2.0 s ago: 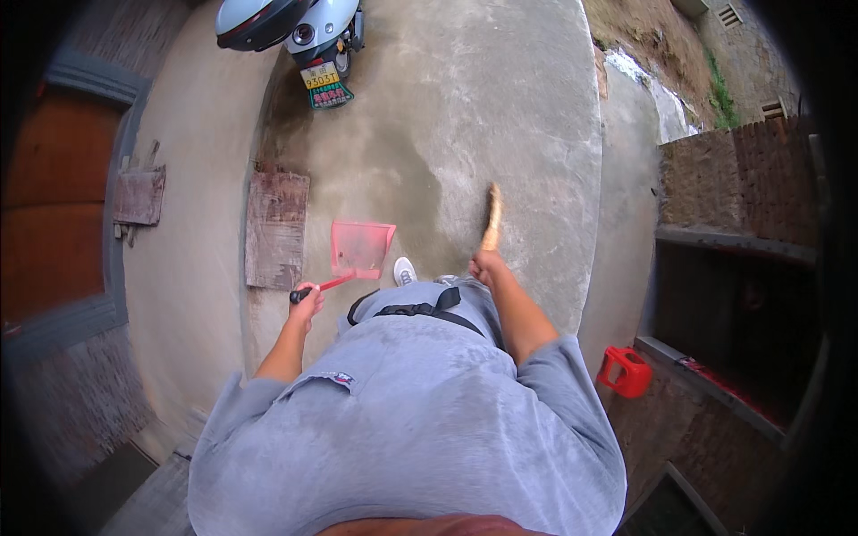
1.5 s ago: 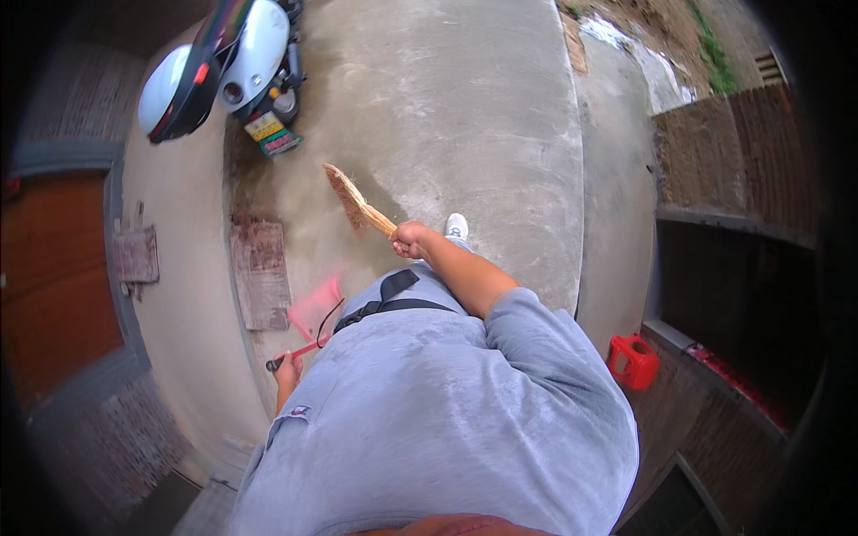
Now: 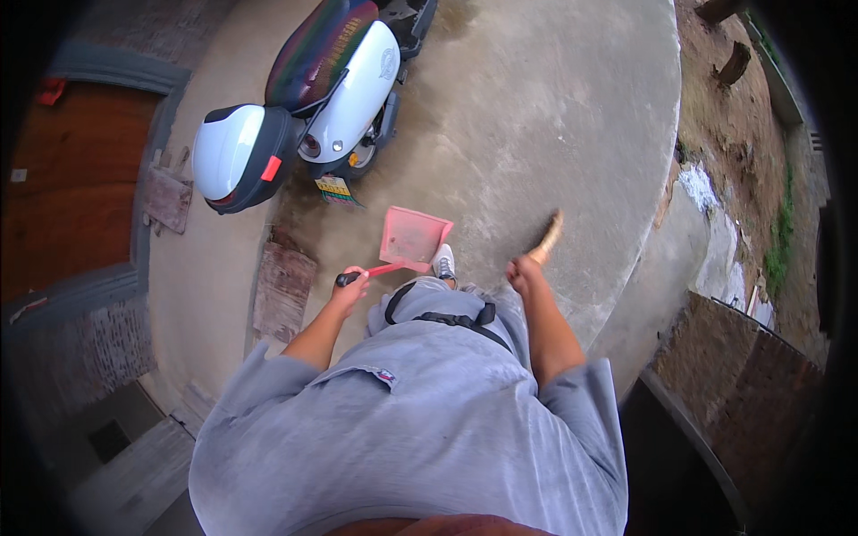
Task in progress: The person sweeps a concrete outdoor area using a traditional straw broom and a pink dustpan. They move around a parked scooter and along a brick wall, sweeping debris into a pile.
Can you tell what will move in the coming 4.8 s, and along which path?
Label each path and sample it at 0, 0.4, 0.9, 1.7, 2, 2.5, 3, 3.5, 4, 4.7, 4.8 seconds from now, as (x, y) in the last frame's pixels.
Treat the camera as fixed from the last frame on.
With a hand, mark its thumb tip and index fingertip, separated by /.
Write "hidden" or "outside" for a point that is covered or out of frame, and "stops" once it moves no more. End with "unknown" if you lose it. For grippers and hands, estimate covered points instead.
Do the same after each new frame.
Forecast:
straw broom: (547, 240) (481, 144) (620, 161) (632, 109) (568, 30) (561, 9) (655, 37) (662, 24) outside outside outside
pink long-handled dustpan: (410, 243) (402, 254) (448, 196) (499, 67) (501, 65) (514, 38) outside outside outside outside outside
left hand: (369, 274)/(365, 273) (367, 289)/(362, 289) (400, 213)/(396, 214) (477, 86)/(473, 89) (477, 83)/(472, 84) (500, 43)/(497, 44) outside outside outside outside outside
right hand: (514, 261)/(519, 261) (493, 186)/(493, 183) (629, 198)/(629, 200) (624, 114)/(627, 115) (568, 54)/(569, 54) (589, 28)/(590, 28) (674, 55)/(673, 53) (667, 30)/(667, 28) outside outside outside

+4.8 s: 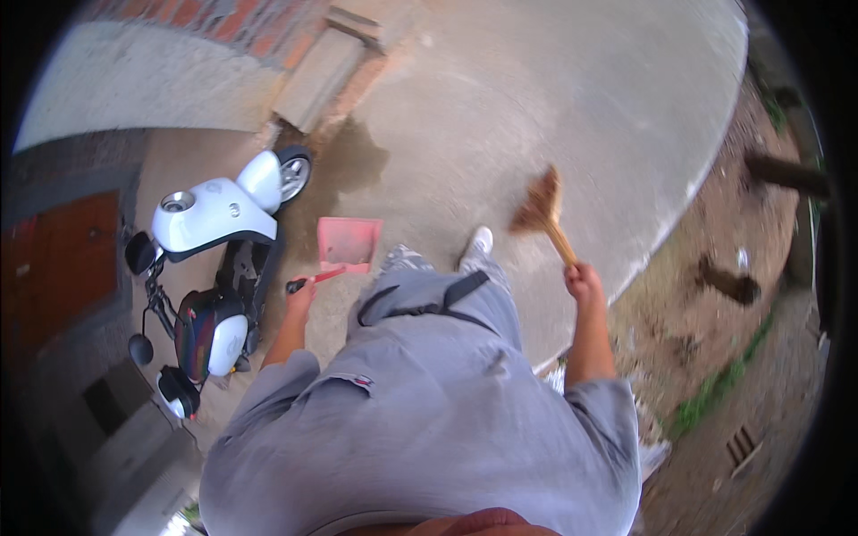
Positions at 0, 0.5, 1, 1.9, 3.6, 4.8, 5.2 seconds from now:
straw broom: (547, 216) (533, 136) (436, 103) (551, 124) outside (726, 95) outside
pink long-handled dustpan: (346, 248) (380, 180) (376, 168) (404, 151) outside outside outside
left hand: (312, 279)/(309, 280) (365, 210)/(362, 211) (374, 192)/(370, 191) (369, 183)/(366, 184) outside outside outside
right hand: (570, 262)/(569, 261) (564, 216)/(568, 199) (485, 167)/(482, 146) (585, 171)/(581, 172) outside (713, 86)/(712, 86) outside

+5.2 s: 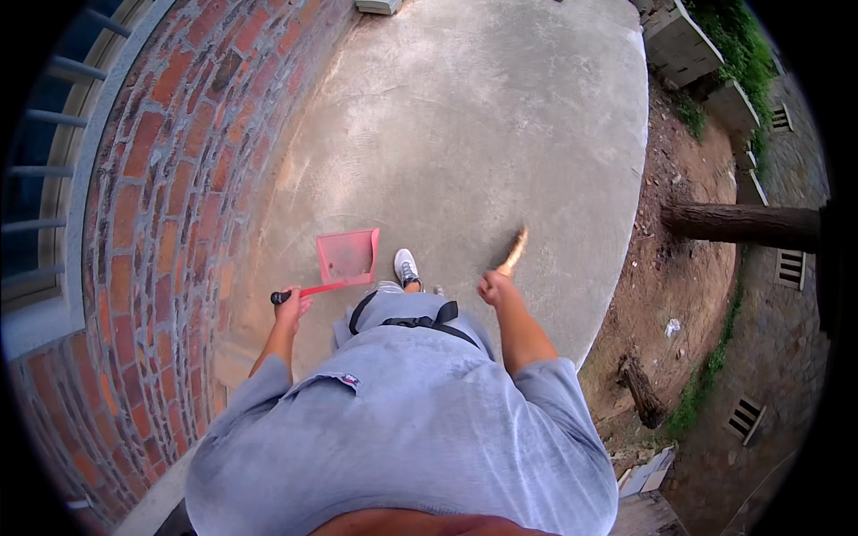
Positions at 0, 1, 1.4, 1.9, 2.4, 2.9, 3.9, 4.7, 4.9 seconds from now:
straw broom: (515, 252) (547, 135) (644, 183) (565, 78) (619, 133) (676, 161) (636, 82) (684, 70) (653, 52)
pink long-handled dustpan: (346, 261) (378, 209) (429, 106) (441, 56) (464, 53) (504, 59) outside (535, 10) (534, 7)
left hand: (299, 287)/(299, 288) (327, 216)/(319, 226) (359, 106)/(360, 115) (395, 49)/(391, 53) (418, 28)/(413, 34) (456, 28)/(454, 36) outside outside outside
right hand: (486, 275)/(488, 274) (566, 168)/(564, 171) (622, 194)/(622, 192) (583, 106)/(577, 107) (627, 155)/(623, 156) (654, 167)/(654, 169) (639, 98)/(639, 98) (669, 71)/(671, 77) (656, 60)/(654, 62)

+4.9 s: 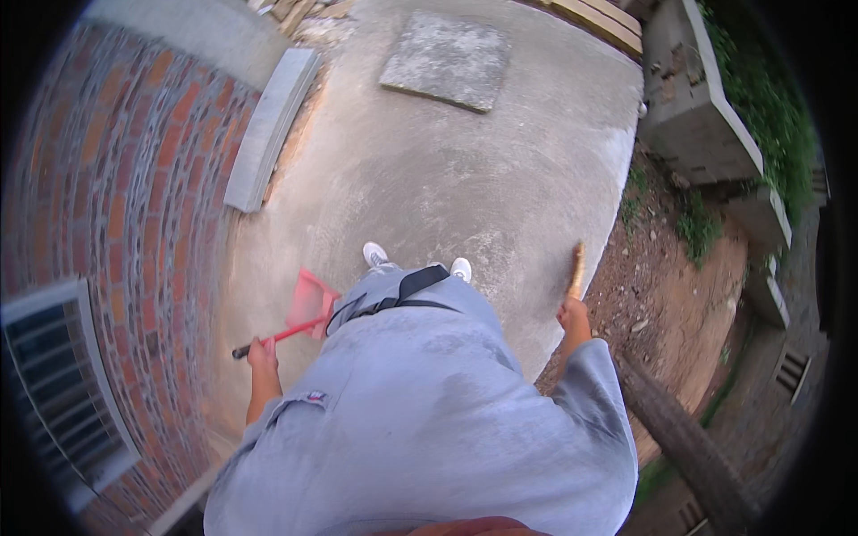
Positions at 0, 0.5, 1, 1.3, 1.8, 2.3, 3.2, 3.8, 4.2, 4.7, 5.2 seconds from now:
straw broom: (576, 272) (426, 171) (308, 176) (308, 102) (255, 59) (204, 213) (178, 70) (195, 1) (89, 103) (114, 191) (183, 245)
pink long-handled dustpan: (312, 307) (297, 257) (280, 252) (292, 285) (303, 305) (311, 322) (276, 298) (261, 264) (276, 299) (316, 360) (323, 365)
left hand: (254, 334)/(260, 337) (266, 292)/(266, 294) (273, 312)/(276, 314) (294, 329)/(296, 333) (321, 351)/(325, 352) (320, 346)/(324, 345) (269, 332)/(277, 333) (241, 316)/(250, 318) (282, 329)/(284, 331) (318, 368)/(325, 368) (328, 385)/(333, 380)
right hand: (565, 299)/(565, 297) (434, 204)/(435, 202) (347, 178)/(348, 178) (329, 107)/(329, 106) (286, 74)/(285, 72) (233, 208)/(233, 205) (260, 29)/(255, 24) (215, 23)/(217, 23) (113, 150)/(114, 145) (200, 207)/(194, 197) (216, 229)/(216, 226)

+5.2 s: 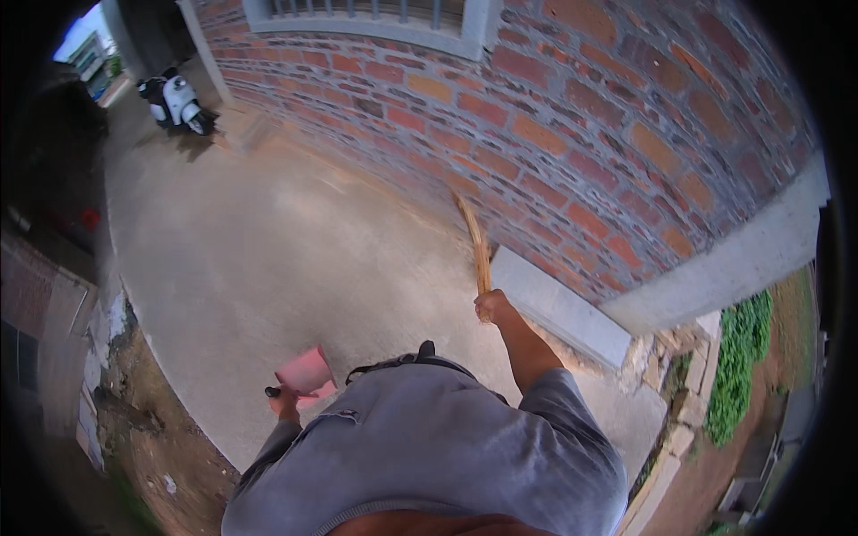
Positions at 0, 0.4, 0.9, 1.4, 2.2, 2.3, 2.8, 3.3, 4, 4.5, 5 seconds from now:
straw broom: (477, 240) (490, 187) (694, 95) (766, 334) (446, 255) (466, 255) (465, 286) (463, 314) (452, 222) (451, 228) (304, 174)
pink long-handled dustpan: (306, 377) (321, 379) (334, 349) (348, 319) (327, 405) (323, 434) (312, 426) (302, 317) (291, 288) (270, 294) (252, 280)
left hand: (284, 379)/(289, 384) (295, 389)/(300, 393) (315, 358)/(311, 367) (311, 335)/(307, 338) (295, 436)/(292, 437) (296, 466)/(292, 468) (275, 426)/(280, 433) (278, 343)/(276, 343) (254, 318)/(251, 320) (242, 312)/(241, 315) (232, 311)/(230, 313)
right hand: (481, 300)/(484, 298) (502, 250)/(504, 250) (743, 290)/(729, 280) (736, 342)/(734, 347) (476, 276)/(475, 278) (492, 273)/(491, 275) (559, 360)/(561, 366) (492, 348)/(489, 350) (491, 233)/(490, 232) (425, 215)/(426, 215) (342, 187)/(342, 190)

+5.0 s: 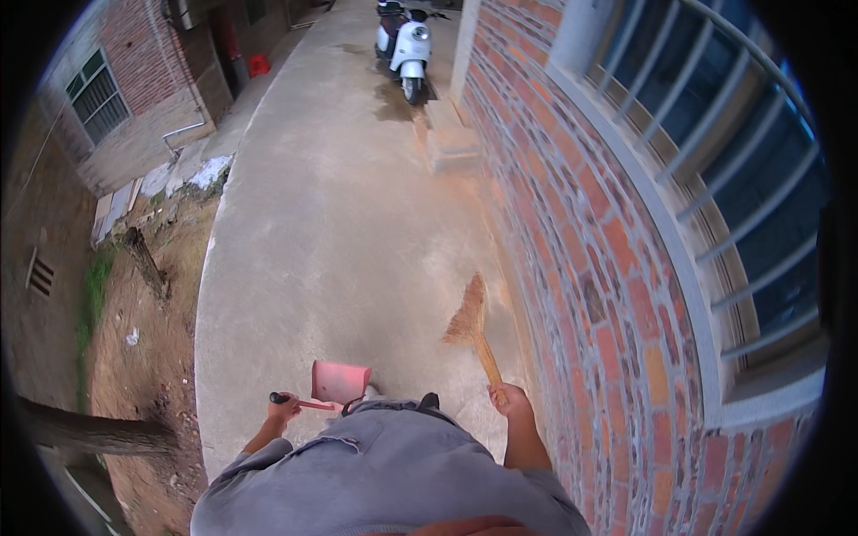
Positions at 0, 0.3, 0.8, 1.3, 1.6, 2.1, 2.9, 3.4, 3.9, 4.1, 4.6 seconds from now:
straw broom: (475, 327) (486, 353) (551, 432) (552, 286) (491, 157) (480, 106) (524, 307) (488, 103) (424, 82) (410, 94) (431, 134)
pink long-handled dustpan: (339, 385) (330, 370) (308, 338) (301, 262) (298, 252) (277, 263) (285, 198) (296, 163) (275, 188) (248, 177) (280, 142)
left hand: (297, 397)/(294, 398) (297, 377)/(294, 379) (268, 339)/(265, 344) (256, 282)/(254, 285) (251, 269)/(249, 273) (249, 266)/(248, 274) (262, 200)/(261, 203) (262, 171)/(261, 174) (248, 189)/(247, 192) (248, 172)/(246, 176) (265, 146)/(264, 147)
right hand: (496, 384)/(494, 385) (487, 388)/(486, 390) (546, 399)/(548, 398) (520, 228)/(519, 226) (442, 129)/(441, 128) (458, 162)/(460, 163) (512, 258)/(508, 260) (455, 80)/(456, 82) (402, 96)/(402, 97) (420, 99)/(421, 100) (417, 136)/(427, 138)

